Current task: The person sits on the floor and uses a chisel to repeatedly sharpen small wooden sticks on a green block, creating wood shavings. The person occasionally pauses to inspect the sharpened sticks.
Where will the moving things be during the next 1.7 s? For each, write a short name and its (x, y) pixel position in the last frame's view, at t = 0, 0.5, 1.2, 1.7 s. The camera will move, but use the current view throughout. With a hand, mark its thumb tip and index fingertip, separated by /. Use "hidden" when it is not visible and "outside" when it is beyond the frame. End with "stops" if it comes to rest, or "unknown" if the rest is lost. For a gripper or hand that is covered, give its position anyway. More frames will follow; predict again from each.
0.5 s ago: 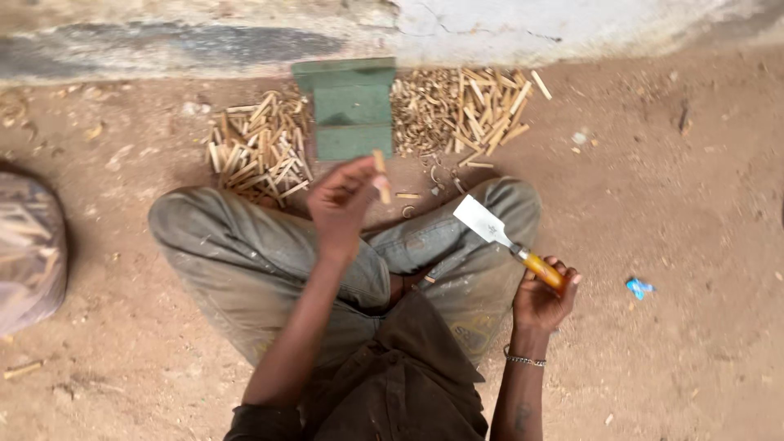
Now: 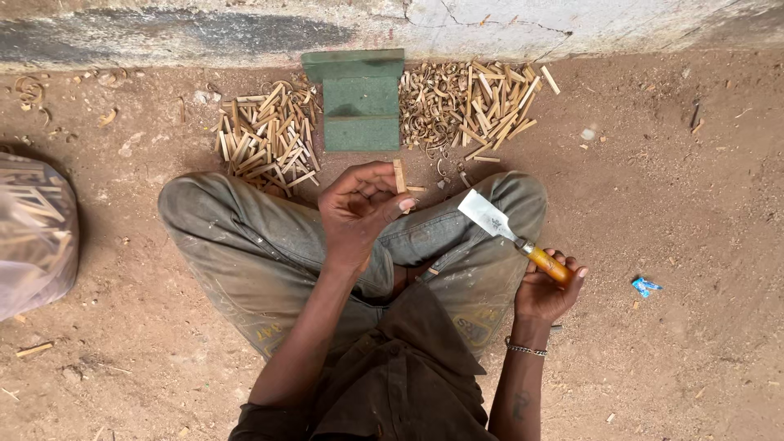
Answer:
small flat wooden stick: (401, 185) (395, 188) (391, 199) (388, 199)
left hand: (408, 199)/(396, 167) (398, 204)/(389, 173) (388, 214)/(384, 184) (378, 208)/(386, 182)

